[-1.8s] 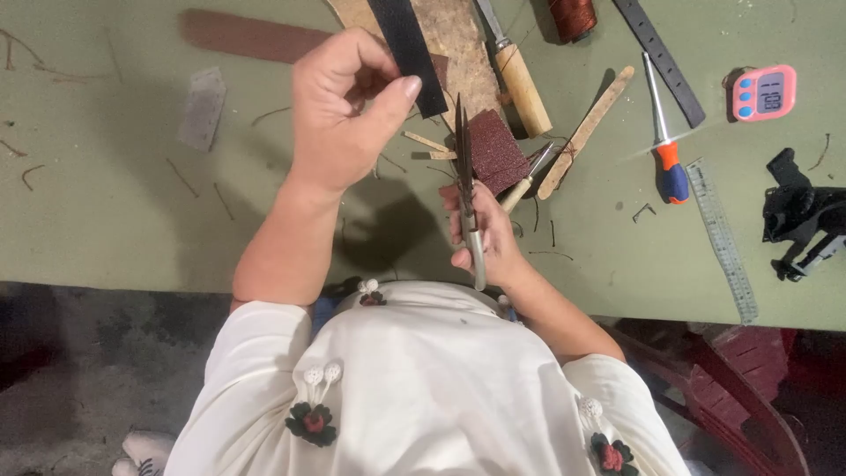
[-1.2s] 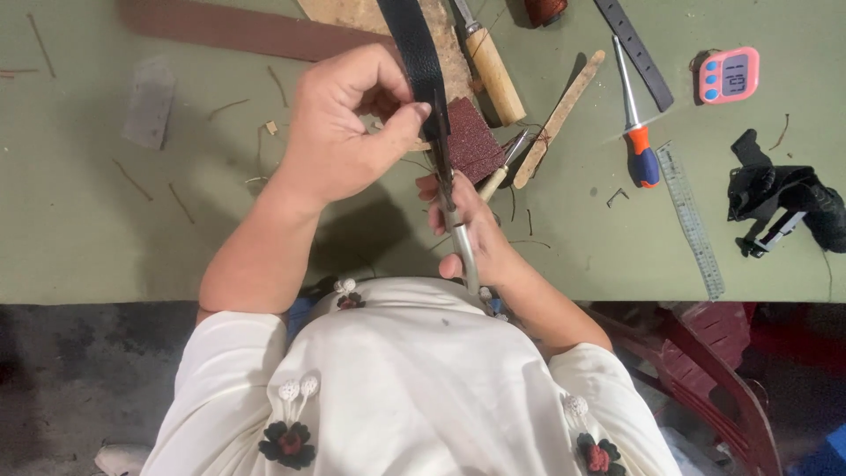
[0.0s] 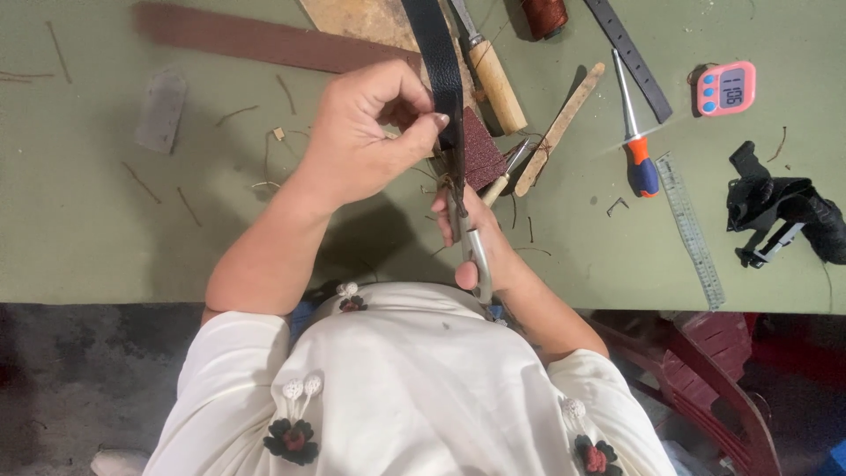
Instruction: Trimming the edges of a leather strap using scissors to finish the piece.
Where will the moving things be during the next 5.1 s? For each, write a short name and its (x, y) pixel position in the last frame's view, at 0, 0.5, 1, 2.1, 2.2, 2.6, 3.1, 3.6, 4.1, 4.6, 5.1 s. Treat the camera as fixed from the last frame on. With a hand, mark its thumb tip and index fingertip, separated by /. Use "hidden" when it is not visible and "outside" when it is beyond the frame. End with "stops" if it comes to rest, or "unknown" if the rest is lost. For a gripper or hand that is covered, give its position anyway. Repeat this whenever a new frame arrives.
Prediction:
long black leather strap: (438, 59) (440, 61) (439, 65) (422, 78) (423, 78) (421, 77) (439, 89) (447, 87) (451, 86) (432, 88) (442, 96)
left hand: (442, 116)/(424, 122) (445, 120)/(422, 127) (442, 120)/(417, 125) (424, 112)/(403, 124) (422, 114)/(401, 122) (423, 113)/(403, 123) (434, 133)/(419, 142) (442, 134)/(426, 145) (448, 135)/(429, 145) (429, 122)/(408, 134) (442, 132)/(416, 148)
right hand: (478, 275)/(433, 210) (477, 272)/(444, 229) (467, 257)/(445, 228) (450, 243)/(438, 232) (449, 245)/(436, 231) (460, 269)/(422, 213) (469, 275)/(435, 167) (479, 266)/(438, 226) (469, 249)/(436, 227) (464, 266)/(425, 221) (457, 281)/(429, 179)

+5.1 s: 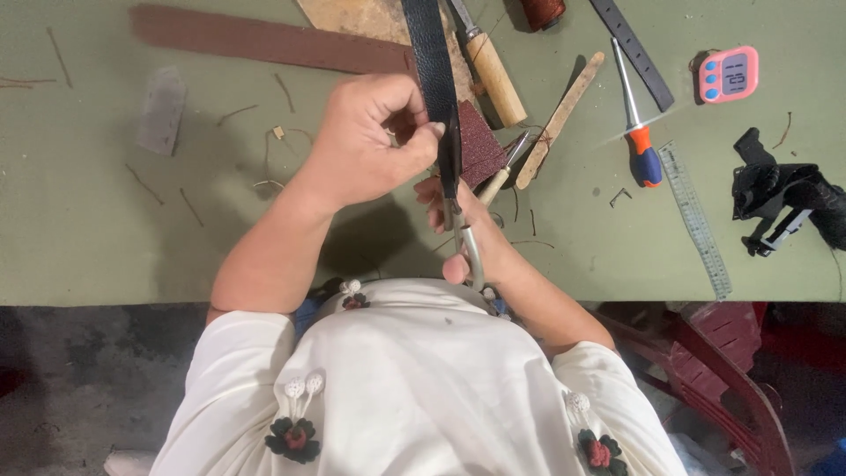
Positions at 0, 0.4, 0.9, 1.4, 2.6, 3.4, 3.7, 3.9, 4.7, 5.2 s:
long black leather strap: (438, 87) (436, 89) (437, 88) (424, 84) (421, 85) (435, 87) (435, 86) (435, 85) (415, 92) (438, 105)
left hand: (438, 124)/(413, 140) (433, 124)/(414, 139) (435, 125)/(418, 138) (420, 113)/(399, 128) (417, 107)/(392, 122) (429, 116)/(409, 130) (432, 119)/(412, 132) (429, 120)/(413, 134) (412, 98)/(393, 113) (424, 110)/(405, 126)
right hand: (458, 273)/(428, 173) (472, 261)/(433, 214) (467, 246)/(438, 220) (426, 254)/(417, 201) (477, 263)/(417, 183) (477, 254)/(441, 220) (468, 244)/(440, 222) (460, 236)/(440, 221) (454, 255)/(417, 207) (460, 262)/(413, 190)

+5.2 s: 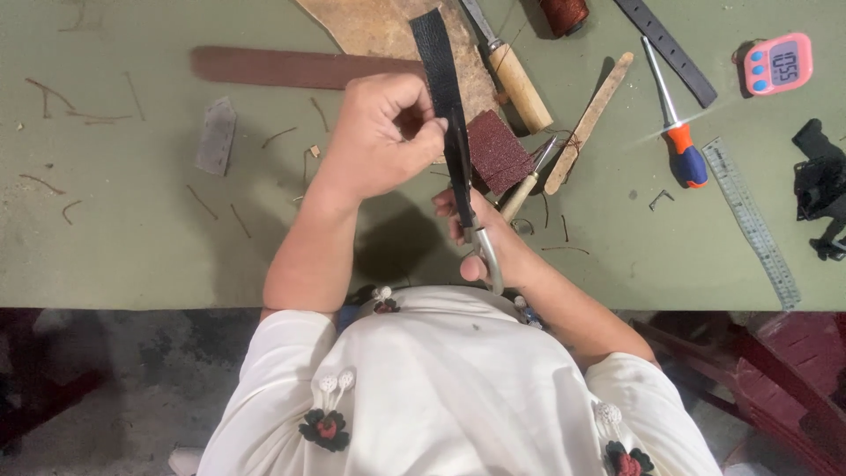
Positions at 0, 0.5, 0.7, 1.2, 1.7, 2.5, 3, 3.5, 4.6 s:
long black leather strap: (451, 116) (460, 121) (459, 120) (458, 122) (442, 127) (454, 139) (451, 138) (450, 143) (432, 142)
left hand: (438, 121)/(419, 137) (446, 127)/(430, 138) (447, 126)/(429, 140) (451, 126)/(430, 141) (429, 111)/(404, 129) (437, 124)/(417, 139) (437, 124)/(419, 141) (434, 119)/(414, 140) (414, 103)/(397, 122)
right hand: (477, 266)/(436, 199) (494, 266)/(456, 225) (490, 259)/(458, 229) (488, 256)/(450, 221) (476, 260)/(440, 219) (495, 261)/(453, 224) (487, 260)/(453, 228) (482, 257)/(457, 231) (446, 251)/(446, 225)

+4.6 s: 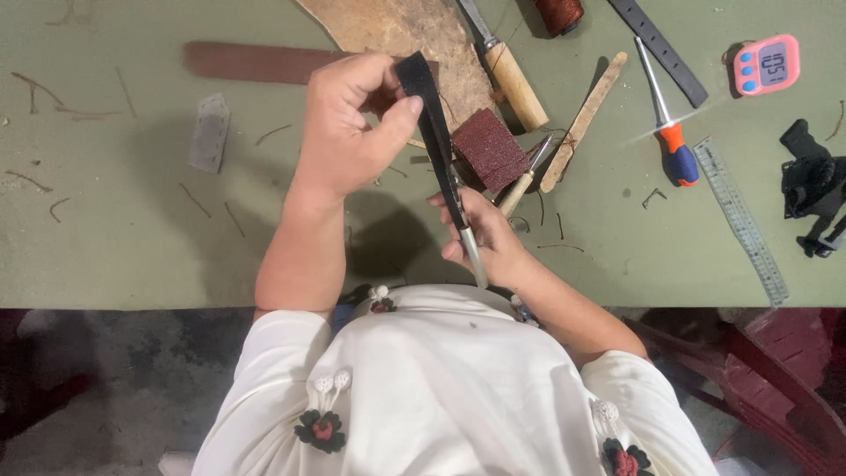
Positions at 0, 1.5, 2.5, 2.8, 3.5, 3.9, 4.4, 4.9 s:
metal scissors: (460, 212) (477, 197) (478, 194) (477, 193) (476, 190) (471, 190) (479, 180) (486, 179)
long black leather strap: (435, 139) (467, 167) (468, 178) (468, 177) (464, 172) (457, 173) (457, 163) (460, 166)
left hand: (417, 99)/(399, 118) (453, 134)/(436, 144) (449, 133)/(433, 144) (452, 132)/(435, 144) (456, 127)/(437, 140) (445, 121)/(442, 135) (461, 121)/(444, 137) (479, 137)/(460, 134)
right hand: (446, 249)/(446, 223) (492, 259)/(457, 222) (487, 265)/(442, 184) (495, 263)/(451, 210) (484, 246)/(455, 215) (483, 265)/(442, 186) (500, 267)/(447, 164) (504, 264)/(453, 175)

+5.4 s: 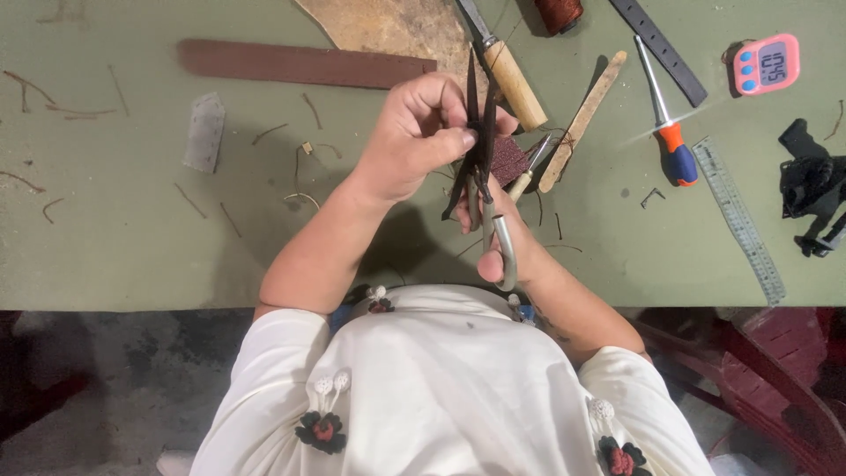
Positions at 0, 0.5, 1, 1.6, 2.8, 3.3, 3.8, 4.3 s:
metal scissors: (482, 180) (482, 182) (476, 187) (466, 190) (490, 185) (498, 227) (532, 220) (530, 235)
long black leather strap: (463, 172) (461, 181) (456, 153) (439, 154) (447, 150) (300, 98) (211, 87) (132, 77)
left hand: (471, 134)/(453, 133) (475, 134)/(449, 138) (464, 118)/(440, 119) (464, 125)/(465, 55) (484, 155)/(471, 159) (324, 90)/(334, 78) (222, 103)/(212, 92) (222, 135)/(202, 111)
right hand: (499, 269)/(452, 183) (502, 241)/(465, 212) (497, 269)/(442, 182) (500, 277)/(426, 206) (555, 227)/(444, 210) (515, 266)/(468, 226) (516, 245)/(536, 227) (509, 253)/(536, 241)

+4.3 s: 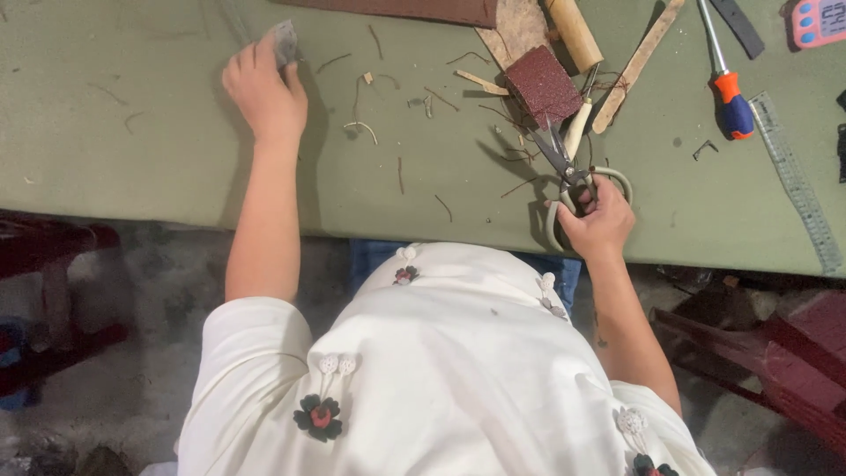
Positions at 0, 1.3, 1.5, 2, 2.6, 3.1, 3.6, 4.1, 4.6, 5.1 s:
short pointed leather piece: (283, 45) (293, 43) (289, 34) (288, 31) (269, 39) (386, 23) outside (508, 11) (444, 1) (444, 1)
brown leather strap: (397, 7) (397, 7) (397, 7) (397, 7) (397, 7) (397, 7) (397, 7) (397, 7) (397, 7) outside
left hand: (288, 69)/(273, 41) (294, 61)/(250, 46) (290, 53)/(246, 40) (279, 53)/(264, 54) (254, 63)/(239, 32) (359, 30)/(363, 30) (475, 47)/(484, 40) (459, 50)/(463, 46) (406, 46)/(393, 8) (447, 10)/outside
right hand: (552, 200)/(579, 190) (553, 211)/(581, 187) (550, 212)/(570, 185) (551, 210)/(574, 183) (555, 201)/(577, 180) (557, 202)/(577, 179) (560, 203)/(585, 175) (563, 198)/(593, 171) stops

